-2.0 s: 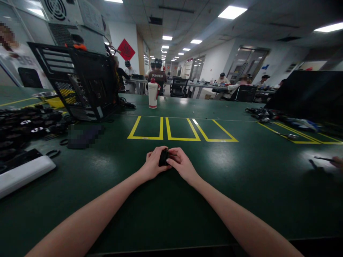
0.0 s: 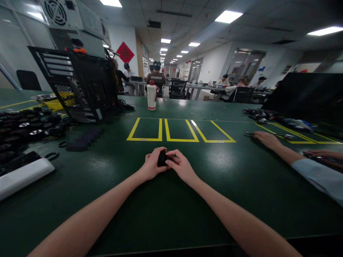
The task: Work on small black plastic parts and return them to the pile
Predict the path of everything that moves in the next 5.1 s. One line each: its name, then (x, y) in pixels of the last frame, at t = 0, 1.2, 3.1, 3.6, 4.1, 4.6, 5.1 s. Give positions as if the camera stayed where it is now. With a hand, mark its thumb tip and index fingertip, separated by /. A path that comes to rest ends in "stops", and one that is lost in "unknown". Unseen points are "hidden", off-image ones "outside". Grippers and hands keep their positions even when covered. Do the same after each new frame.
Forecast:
small black plastic part: (162, 158) (143, 162) hidden hidden (121, 174) (145, 156) (154, 156)
left hand: (169, 167)/(168, 150) (149, 167)/(147, 152) unknown
right hand: (168, 162)/(167, 156) (176, 163)/(175, 158) unknown

